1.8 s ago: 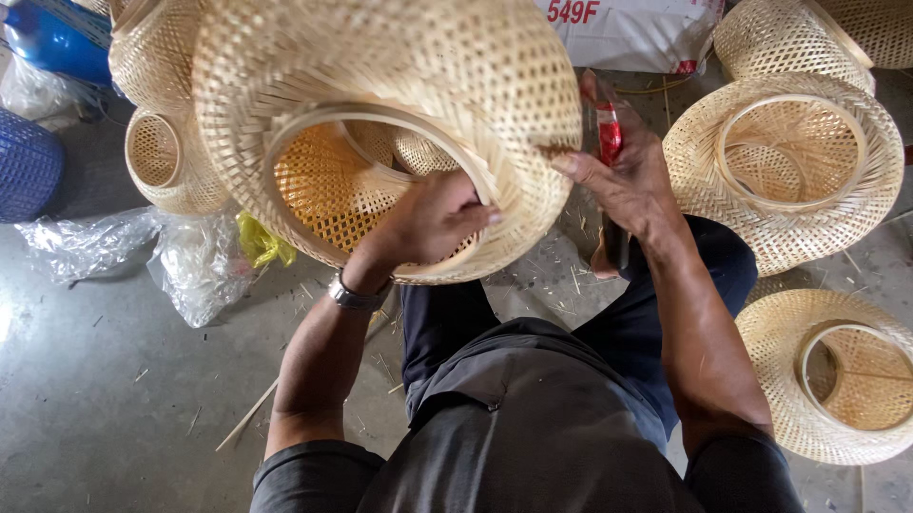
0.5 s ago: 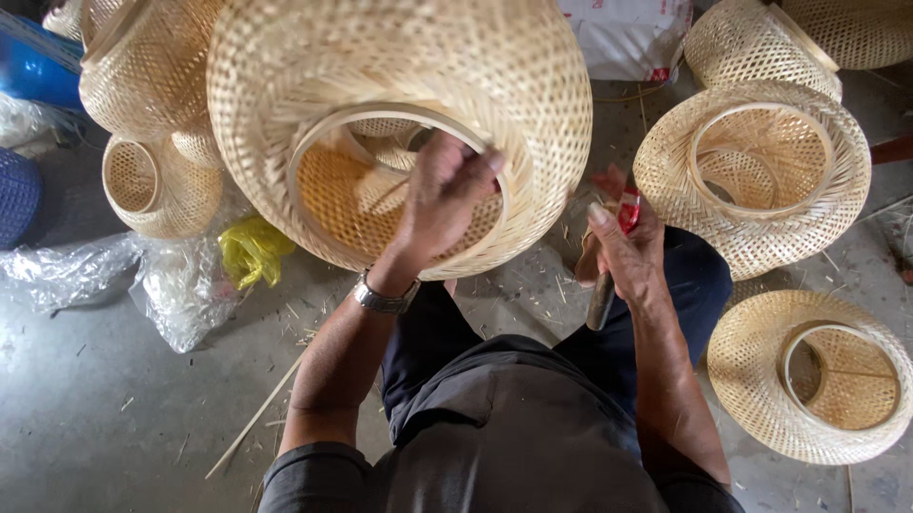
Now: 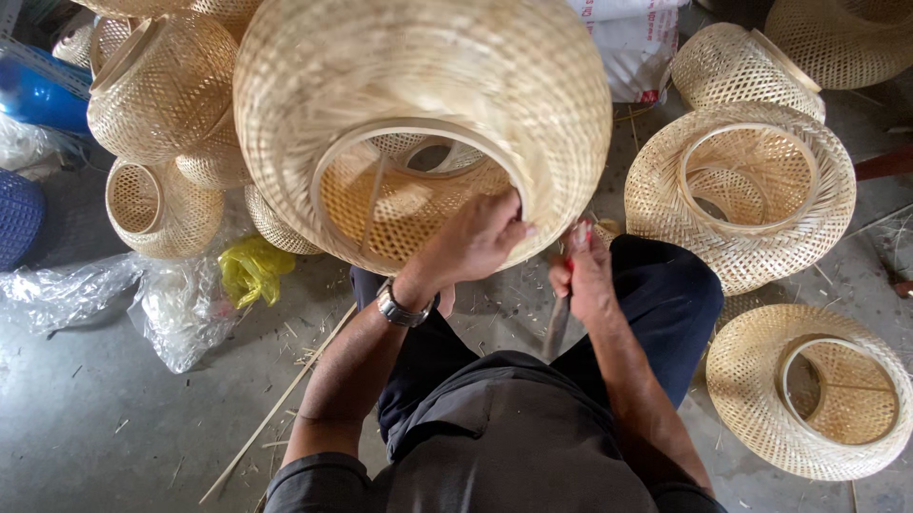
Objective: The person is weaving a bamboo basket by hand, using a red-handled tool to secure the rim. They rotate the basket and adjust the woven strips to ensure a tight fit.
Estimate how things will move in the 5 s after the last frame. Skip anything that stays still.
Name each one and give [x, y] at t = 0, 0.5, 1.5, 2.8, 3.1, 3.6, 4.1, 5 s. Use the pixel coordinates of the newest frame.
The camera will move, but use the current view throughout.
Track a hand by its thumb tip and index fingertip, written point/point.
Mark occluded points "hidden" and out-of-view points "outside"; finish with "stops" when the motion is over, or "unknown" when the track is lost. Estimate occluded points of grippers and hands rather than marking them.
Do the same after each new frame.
round woven bamboo basket: [422, 121] [444, 137] [468, 143] [392, 166] [387, 165] [397, 158] [374, 160] [319, 183]
red-handled tool with knife: [573, 256] [546, 289] [547, 307] [556, 198] [554, 202] [561, 208] [542, 240] [486, 232]
left hand: [532, 228]/[520, 223] [540, 250]/[537, 240] [370, 200]/[400, 179] [261, 228]/[284, 200] [263, 231]/[281, 207] [353, 228]/[309, 193] [475, 242]/[456, 202] [483, 242]/[465, 218]
right hand: [582, 231]/[565, 237] [565, 254]/[540, 257] [568, 247]/[539, 252] [541, 193]/[538, 185] [540, 207]/[537, 194] [535, 210]/[539, 183] [555, 194]/[547, 164] [471, 241]/[491, 188]

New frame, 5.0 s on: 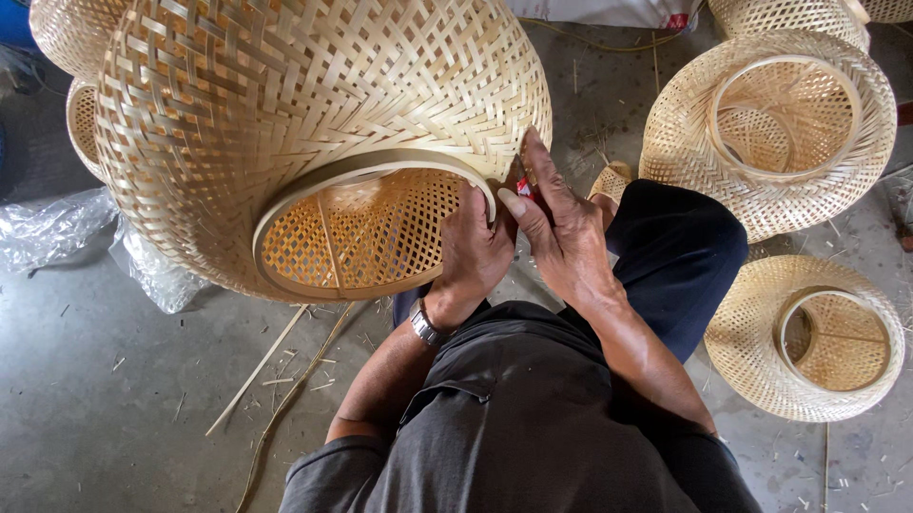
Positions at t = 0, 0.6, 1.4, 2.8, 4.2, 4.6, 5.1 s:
round woven bamboo basket: [325, 128] [325, 130] [403, 87] [362, 72] [545, 99] [506, 92] [529, 91]
red-handled tool with knife: [524, 192] [589, 241] [623, 124] [610, 207] [608, 280] [613, 232] [675, 197]
left hand: [513, 201]/[494, 173] [513, 198]/[487, 174] [503, 237]/[493, 218] [495, 156]/[503, 132] [493, 55]/[503, 69] [391, 131]/[420, 109] [303, 116]/[338, 79]
right hand: [505, 202]/[535, 140] [613, 146]/[626, 109] [574, 143]/[620, 37] [586, 186]/[580, 173] [609, 243]/[593, 244] [654, 188]/[609, 210] [736, 131]/[686, 135]

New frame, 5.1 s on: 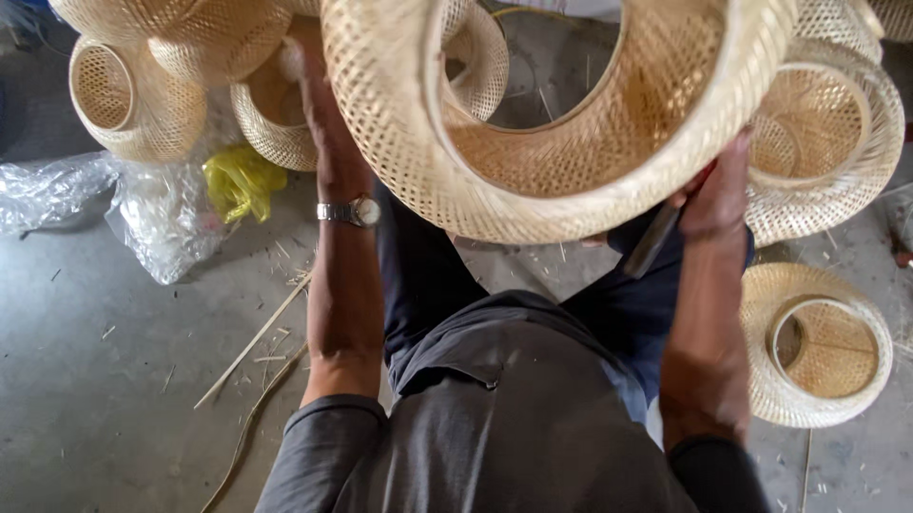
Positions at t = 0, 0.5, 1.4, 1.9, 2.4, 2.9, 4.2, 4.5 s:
round woven bamboo basket: [556, 64] [515, 73] [536, 93] [540, 98] [539, 99] [548, 99] [533, 131] [550, 114]
red-handled tool with knife: [690, 188] [700, 180] [687, 196] [686, 200] [685, 199] [659, 220] [613, 246] [607, 248]
left hand: [322, 69]/[360, 34] [332, 91]/[363, 58] [357, 112]/[396, 86] [360, 115]/[397, 94] [356, 121]/[395, 101] [354, 130]/[400, 109] [407, 119]/[434, 100] [431, 103]/[454, 74]
right hand: [761, 124]/[708, 125] [727, 81]/[701, 117] [689, 193]/[671, 180] [693, 195]/[675, 181] [687, 195]/[677, 189] [699, 184]/[668, 191] [644, 195]/[615, 214] [650, 201]/[602, 206]

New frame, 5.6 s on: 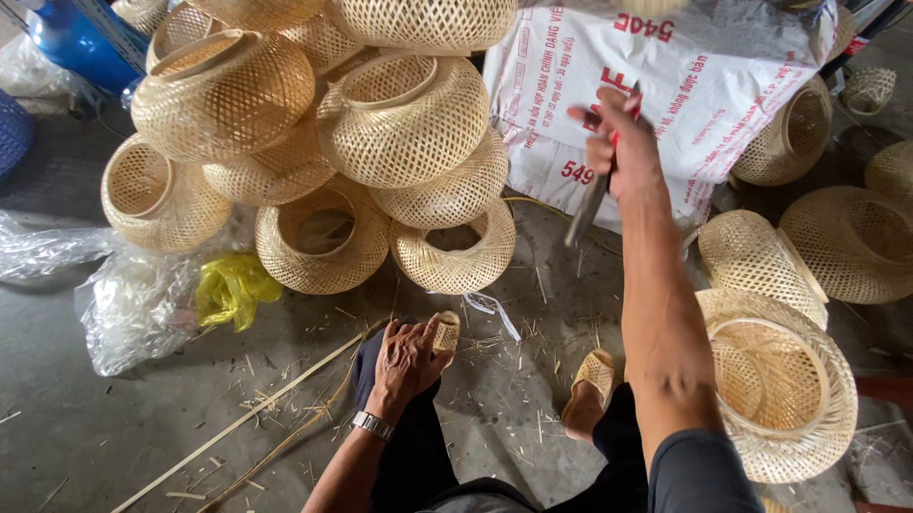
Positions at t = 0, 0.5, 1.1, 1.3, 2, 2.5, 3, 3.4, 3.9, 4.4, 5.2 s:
round woven bamboo basket: hidden hidden hidden [565, 54] [565, 54] [608, 285] [597, 285] [586, 283] [561, 285] [591, 255] [572, 234]
red-handled tool with knife: [609, 150] [562, 408] [555, 408] [566, 384] [590, 296] [625, 313] [638, 316] [627, 313] [594, 322] [577, 257] [506, 445]
left hand: [450, 353]/[436, 316] [455, 349]/[442, 317] [460, 345]/[446, 315] [461, 342]/[447, 313] [461, 342]/[442, 318] [460, 340]/[440, 317] [456, 340]/[438, 320] [452, 346]/[437, 323] [453, 346]/[436, 322] [451, 351]/[437, 318] [469, 344]/[444, 321]
right hand: [611, 104]/[608, 110] [557, 369]/[541, 367] [553, 371]/[539, 366] [557, 340]/[544, 347] [592, 255]/[587, 262] [607, 288]/[642, 297] [617, 291]/[653, 297] [603, 291]/[624, 300] [566, 292]/[581, 282] [545, 278]/[585, 241] [496, 407]/[489, 411]

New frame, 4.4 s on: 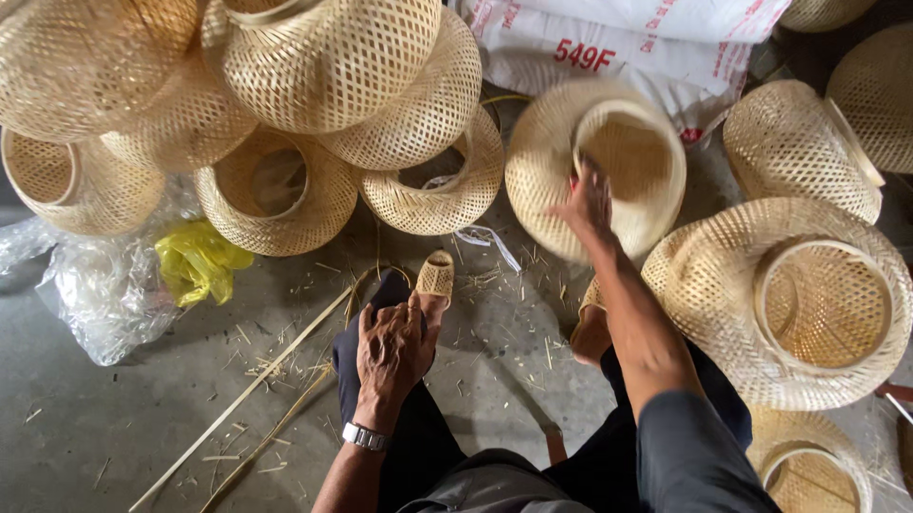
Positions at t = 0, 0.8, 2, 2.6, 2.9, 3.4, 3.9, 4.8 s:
round woven bamboo basket: [595, 171] [641, 311] stops
round woven bamboo basket: [802, 466] [802, 466] [909, 425] outside outside outside [689, 370] [486, 396]
red-handled tool with knife: [576, 182] [513, 396] [830, 406] outside outside outside [741, 494] [658, 411]
left hand: [435, 328]/[415, 293] [454, 321]/[423, 296] [419, 323]/[392, 300] [402, 310]/[368, 268] [413, 302]/[378, 262] [531, 328]/[530, 268] [469, 246]/[510, 222] [437, 305]/[477, 270]
right hand: [541, 212]/[586, 161] [499, 360]/[493, 363] [795, 392]/[842, 394] [760, 486]/[773, 493] outside outside [649, 474]/[713, 440] [616, 407]/[642, 341]

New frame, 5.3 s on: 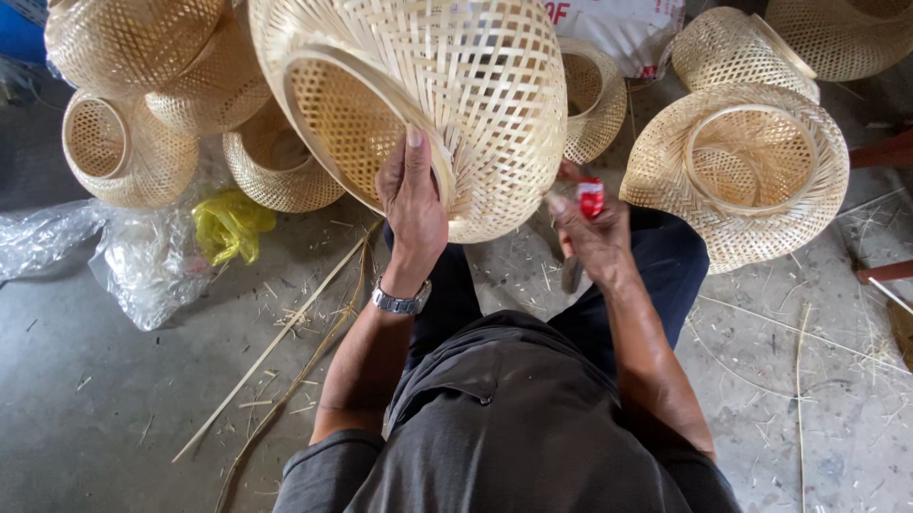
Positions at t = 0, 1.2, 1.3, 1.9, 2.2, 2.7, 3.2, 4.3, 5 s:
round woven bamboo basket: [409, 103] [411, 154] [411, 156] [386, 151] [362, 145] [373, 144] [379, 149] [384, 163] [386, 164]
red-handled tool with knife: [589, 202] [584, 201] [583, 201] [650, 183] [619, 222] [558, 243] [543, 221] [563, 202] [564, 197]
left hand: [413, 141]/[437, 121] [470, 201]/[472, 183] [470, 200]/[470, 180] [481, 198]/[461, 157] [471, 195]/[446, 162] [462, 219]/[455, 180] [482, 223]/[482, 193] [470, 225]/[482, 201] [460, 209]/[473, 194]
right hand: [551, 197]/[560, 167] [545, 236]/[542, 186] [545, 236]/[542, 186] [609, 196]/[621, 136] [609, 215]/[604, 175] [536, 255]/[563, 183] [528, 241]/[548, 164] [553, 213]/[565, 154] [555, 208]/[569, 150]

